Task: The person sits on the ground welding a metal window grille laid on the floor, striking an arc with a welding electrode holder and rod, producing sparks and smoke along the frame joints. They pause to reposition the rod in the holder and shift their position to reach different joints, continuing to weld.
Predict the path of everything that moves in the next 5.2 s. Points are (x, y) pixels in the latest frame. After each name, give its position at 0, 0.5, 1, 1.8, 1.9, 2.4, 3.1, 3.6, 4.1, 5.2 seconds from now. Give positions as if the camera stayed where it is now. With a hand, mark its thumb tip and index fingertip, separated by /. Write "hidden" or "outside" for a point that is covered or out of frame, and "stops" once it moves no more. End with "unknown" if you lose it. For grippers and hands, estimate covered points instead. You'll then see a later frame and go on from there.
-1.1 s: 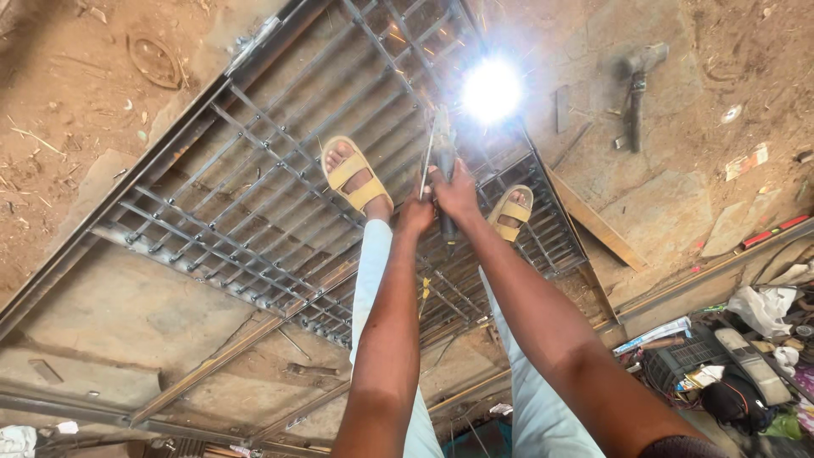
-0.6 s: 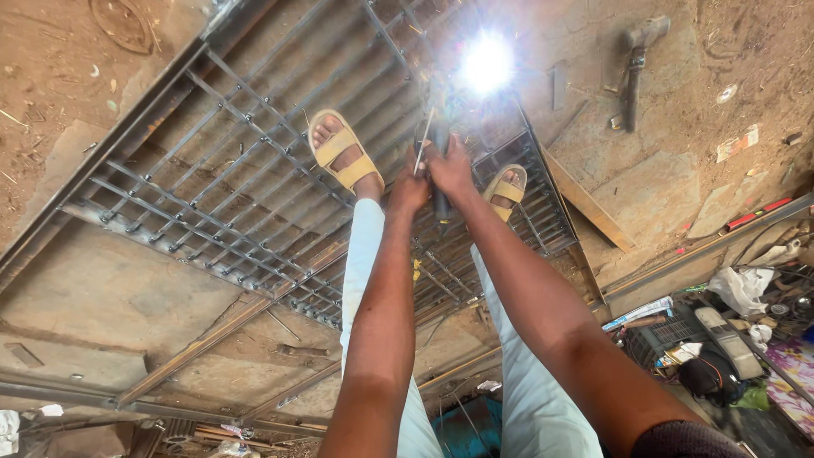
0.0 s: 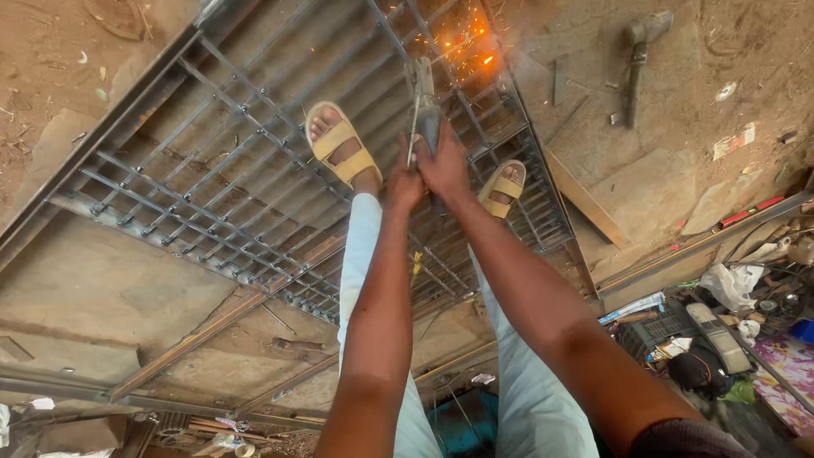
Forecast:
welding electrode holder: (429, 118) (427, 114) (425, 114) (427, 113) (427, 111) (429, 102) (427, 101) (426, 98) (416, 91) (412, 87)
thin spare welding rod: (413, 130) (410, 125) (409, 125) (413, 118) (412, 116) (414, 105) (412, 108) (411, 107) (408, 110) (400, 102)
left hand: (425, 145)/(403, 112) (421, 136)/(403, 109) (418, 127)/(404, 104) (419, 127)/(405, 102) (420, 126)/(405, 102) (421, 117)/(400, 92) (420, 118)/(400, 96) (421, 117)/(399, 94) (423, 119)/(395, 96) (415, 99)/(399, 79)
right hand: (408, 121)/(426, 99) (404, 119)/(418, 83) (401, 112)/(432, 91) (402, 109)/(432, 95) (402, 108)/(428, 96) (398, 90)/(426, 86) (394, 88)/(423, 81) (392, 82)/(422, 84) (390, 91)/(419, 66) (374, 68)/(399, 45)

